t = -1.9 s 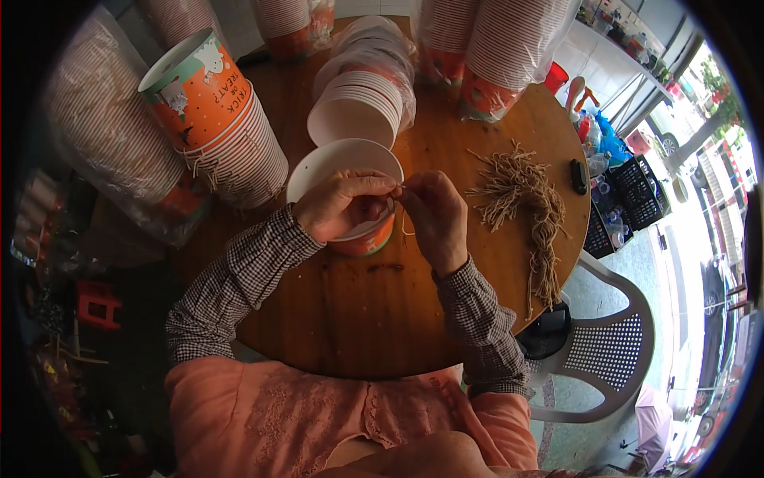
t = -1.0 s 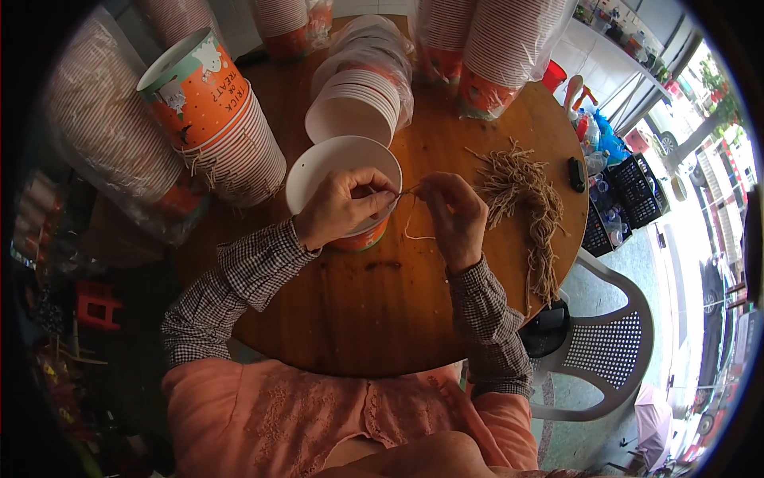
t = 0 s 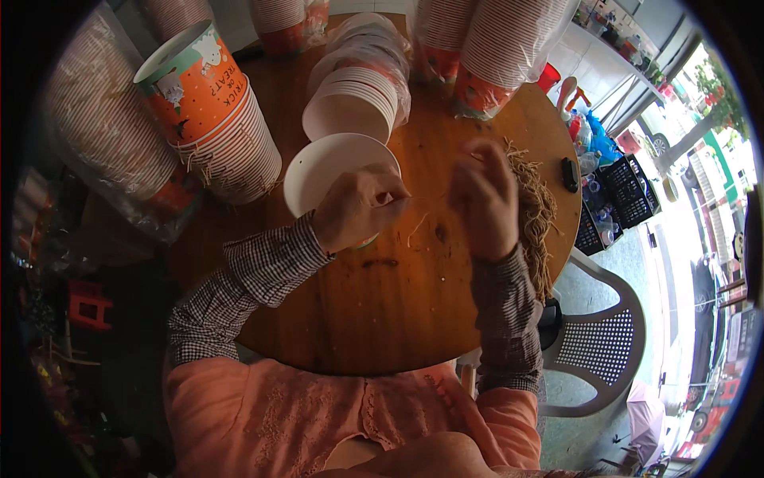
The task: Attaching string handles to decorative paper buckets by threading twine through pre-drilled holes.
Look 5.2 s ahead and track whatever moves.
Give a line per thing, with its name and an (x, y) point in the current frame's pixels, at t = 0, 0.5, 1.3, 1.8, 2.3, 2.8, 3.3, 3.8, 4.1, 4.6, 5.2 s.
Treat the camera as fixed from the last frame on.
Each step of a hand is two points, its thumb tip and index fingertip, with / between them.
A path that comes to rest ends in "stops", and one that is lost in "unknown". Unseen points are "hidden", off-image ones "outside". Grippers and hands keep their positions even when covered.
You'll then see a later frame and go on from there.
orange Halloween paper bucket: (343, 188) (355, 193) (303, 170) (305, 170) (305, 170) (305, 170) (305, 170) (308, 171) (313, 178) (330, 193) (345, 204)
piece of tan twine: (427, 208) (438, 228) (383, 179) (351, 202) (349, 204) (350, 210) (351, 217) (386, 149) (378, 146) (378, 186) (389, 162)
left hand: (407, 202)/(402, 196) (385, 235)/(380, 234) (286, 204)/(293, 182) (401, 227)/(386, 227) (379, 214)/(367, 220) (370, 228)/(365, 228) (366, 246)/(365, 242) (349, 218)/(342, 200) (339, 207)/(338, 189) (346, 231)/(353, 212) (341, 238)/(351, 216)
right hand: (465, 165)/(468, 149) (522, 195)/(529, 176) (481, 184)/(472, 172) (422, 208)/(414, 199) (404, 220)/(402, 211) (385, 235)/(390, 229) (386, 248)/(390, 249) (446, 155)/(440, 158) (425, 152)/(418, 152) (411, 216)/(404, 215) (387, 230)/(392, 228)

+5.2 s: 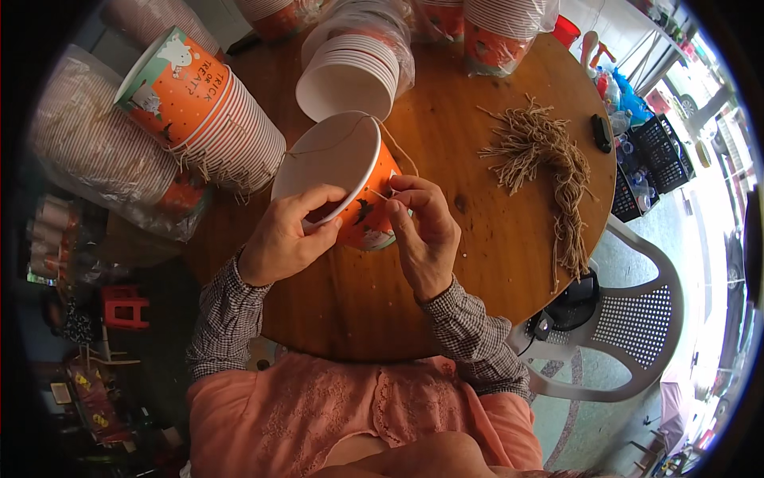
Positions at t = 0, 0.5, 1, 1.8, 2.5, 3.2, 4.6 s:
orange Halloween paper bucket: (338, 182) (337, 181) (333, 182) (325, 183) (257, 184) stops
piece of tan twine: (384, 129) (383, 128) (380, 137) (355, 175) (349, 153) (334, 159) (324, 158)
left hand: (337, 220)/(348, 195) (341, 223)/(353, 200) (370, 223)/(374, 202) (341, 187)/(349, 177) (332, 194)/(332, 178) (329, 191)/(338, 196) (324, 184)/(322, 167)
right hand: (390, 206)/(396, 203) (390, 207)/(396, 204) (390, 216)/(395, 208) (365, 195)/(370, 172) (345, 173)/(354, 177) (374, 199)/(376, 173) (332, 175)/(321, 166)

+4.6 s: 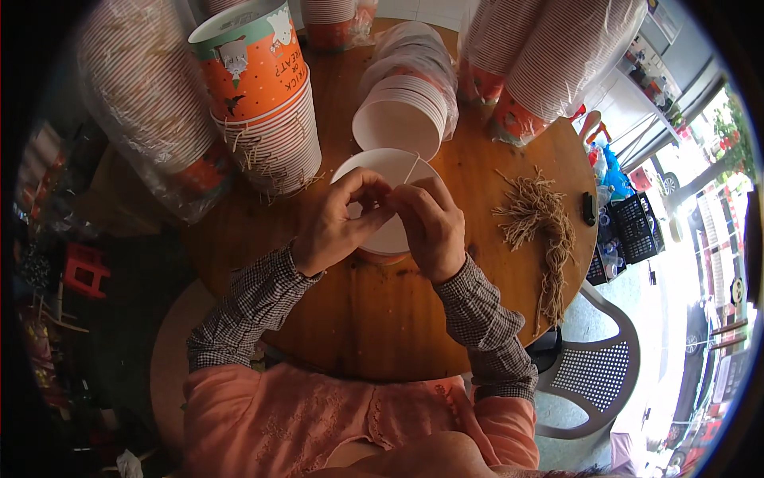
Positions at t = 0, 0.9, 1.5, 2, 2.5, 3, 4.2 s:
piece of tan twine: (399, 188) (390, 208) (388, 210) (389, 213) (384, 212) stops
left hand: (393, 210)/(393, 195) (375, 205)/(377, 199) (375, 210)/(378, 204) (380, 210)/(383, 206) (378, 210)/(381, 206) (370, 202)/(382, 204) (376, 216)/(377, 214)
right hand: (400, 205)/(398, 195) (394, 210)/(391, 203) (398, 207)/(402, 203) (398, 213)/(399, 209) (394, 214)/(397, 206) (393, 221)/(398, 207) (401, 216)/(394, 218)

